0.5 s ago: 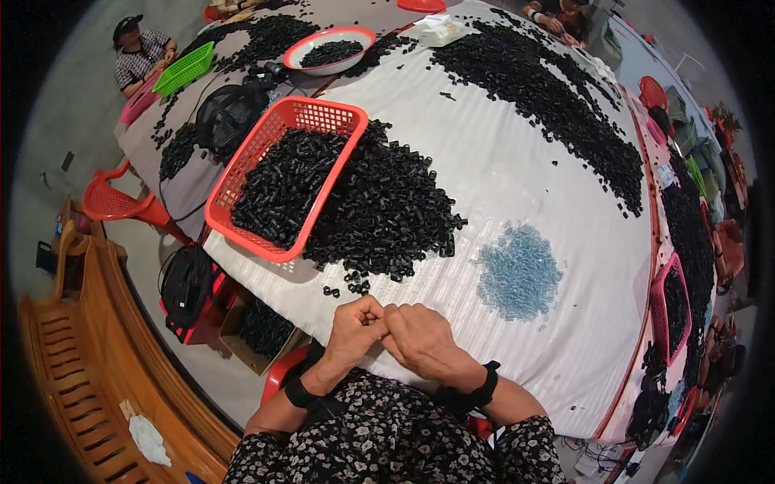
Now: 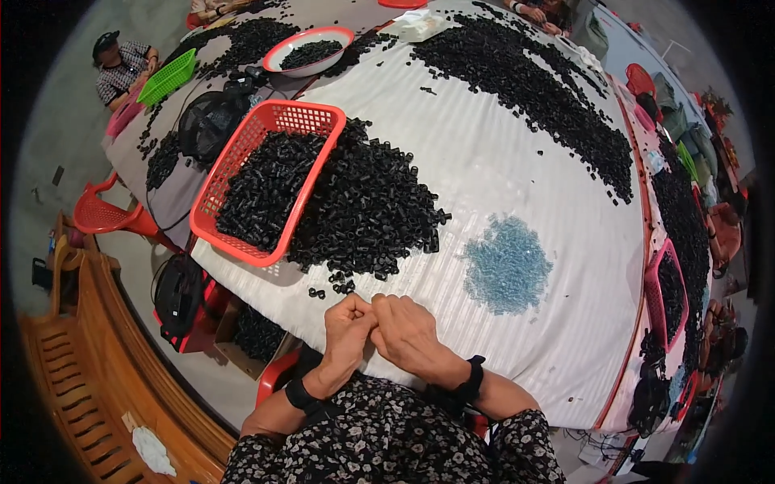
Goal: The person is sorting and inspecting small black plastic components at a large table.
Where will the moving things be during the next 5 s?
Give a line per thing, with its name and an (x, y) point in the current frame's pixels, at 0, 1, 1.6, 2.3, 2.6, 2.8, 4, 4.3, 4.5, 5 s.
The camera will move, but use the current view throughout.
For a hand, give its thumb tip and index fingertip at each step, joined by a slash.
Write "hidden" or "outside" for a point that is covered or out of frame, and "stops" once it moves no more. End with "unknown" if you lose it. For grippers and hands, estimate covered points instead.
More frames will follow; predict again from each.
left hand: (380, 310)/(374, 315) (382, 306)/(377, 311) (372, 297)/(376, 287) (262, 225)/(248, 212) (261, 234)/(250, 223) (312, 275)/(310, 269) (367, 280)/(368, 271) (360, 286)/(364, 281) (360, 282)/(363, 276) (357, 277)/(361, 267)
right hand: (377, 326)/(380, 311) (381, 317)/(385, 307) (459, 264)/(464, 258) (452, 267)/(453, 261) (453, 270)/(453, 268) (457, 270)/(456, 267) (436, 282)/(445, 282) (433, 283)/(441, 281) (432, 282)/(440, 279) (429, 278)/(435, 275)

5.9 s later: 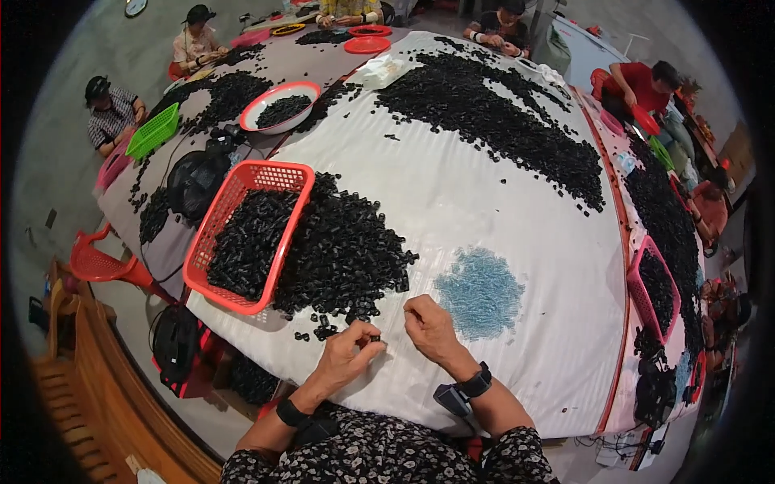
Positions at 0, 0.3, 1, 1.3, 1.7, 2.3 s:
small black plastic component: (375, 338) (379, 333) (384, 340) (380, 357) stops
left hand: (379, 344)/(376, 332) (376, 340)/(379, 327) (381, 345)/(384, 337) (376, 360)/(379, 352) (378, 360)/(381, 358) (377, 358)/(377, 353)
right hand: (410, 314)/(408, 308) (409, 313)/(409, 310) (392, 343)/(392, 339) (385, 355)/(385, 350) stops

